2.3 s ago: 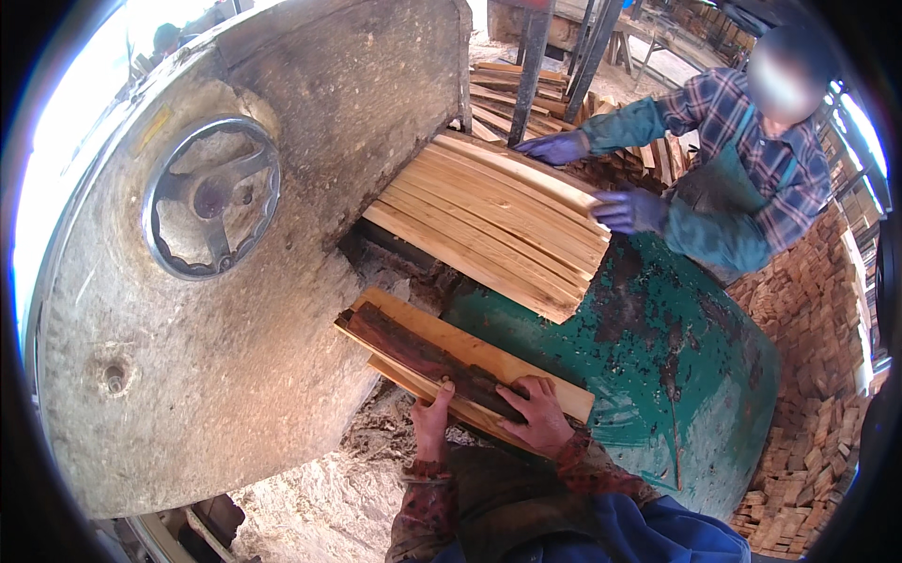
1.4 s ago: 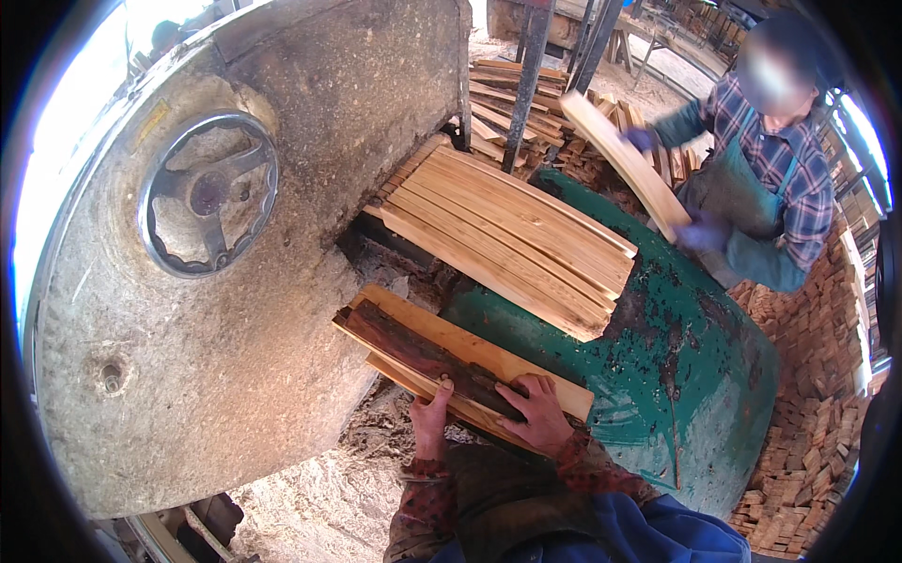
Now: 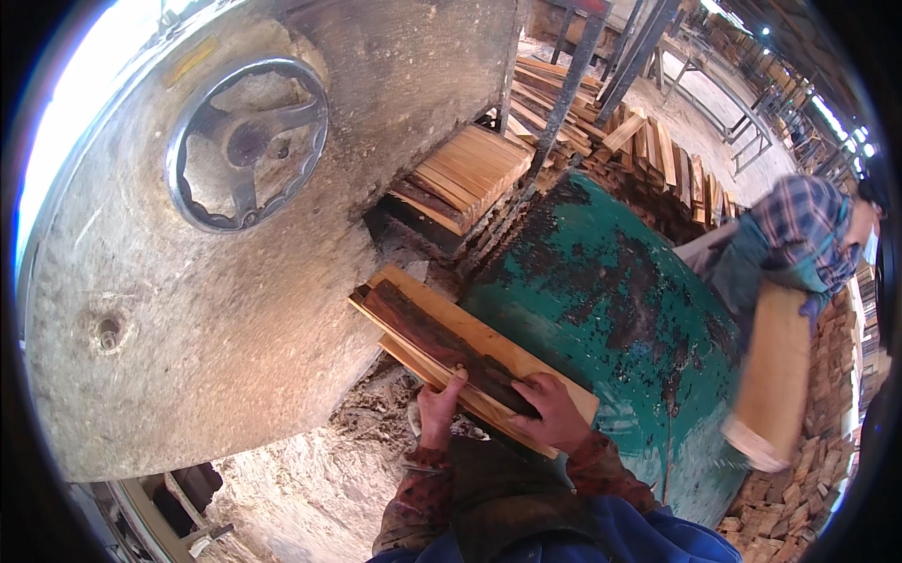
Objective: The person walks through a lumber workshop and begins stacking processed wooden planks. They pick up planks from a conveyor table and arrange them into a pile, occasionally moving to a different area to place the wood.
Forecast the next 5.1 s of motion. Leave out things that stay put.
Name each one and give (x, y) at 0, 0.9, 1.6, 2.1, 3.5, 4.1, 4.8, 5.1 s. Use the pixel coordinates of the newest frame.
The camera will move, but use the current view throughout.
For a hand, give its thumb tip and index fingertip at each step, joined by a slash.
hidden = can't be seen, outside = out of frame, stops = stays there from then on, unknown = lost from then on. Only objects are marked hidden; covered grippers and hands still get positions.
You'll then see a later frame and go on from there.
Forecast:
bundle of bark-edged wooden planks: (465, 359) (444, 350) (458, 355) (467, 358) (464, 354) (468, 359) (454, 353) (459, 354)
narrow wood strip with dark bark: (423, 208) (423, 208) (439, 254) (493, 303) (509, 329) (500, 319) (499, 325) (494, 312)
right hand: (513, 420)/(516, 383) (470, 285)/(494, 246) (498, 292)/(506, 272) (576, 366)/(583, 348) (523, 405)/(535, 373) (557, 365)/(580, 339) (511, 394)/(521, 364) (525, 373)/(533, 344)

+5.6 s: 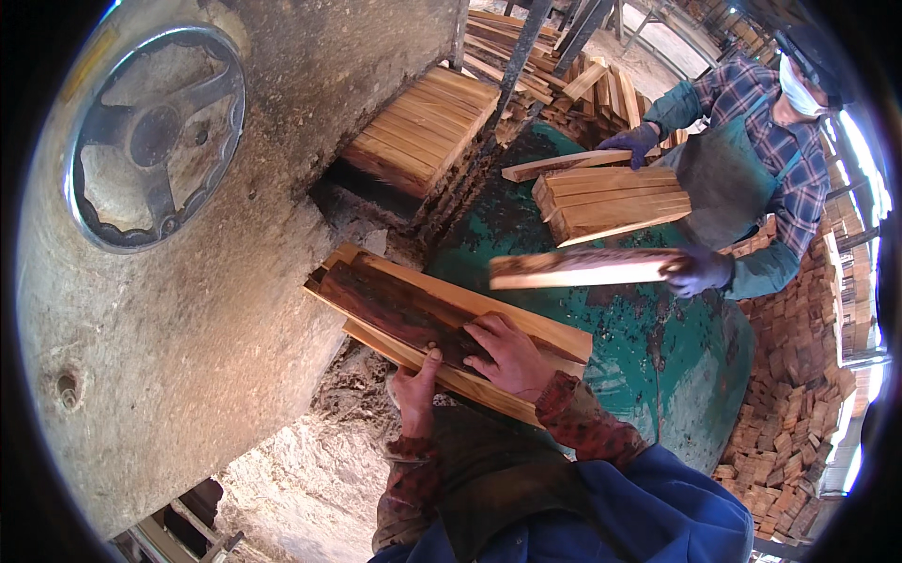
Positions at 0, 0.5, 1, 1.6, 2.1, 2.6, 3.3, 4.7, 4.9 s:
narrow wood strip with dark bark: (472, 300) (466, 296) (442, 281) (444, 281) (448, 284) (447, 281) hidden hidden hidden
wood slab with patchy reddish bark: (381, 172) (381, 172) (381, 172) (381, 172) (370, 214) (404, 202) (450, 325) stops
right hand: (472, 360)/(471, 325) (474, 350)/(474, 313) (454, 242)/(480, 203) (484, 246)/(502, 221) (491, 257)/(498, 237) (462, 238)/(471, 224) (555, 351)/(557, 328) (492, 370)/(504, 315) (494, 379)/(503, 328)

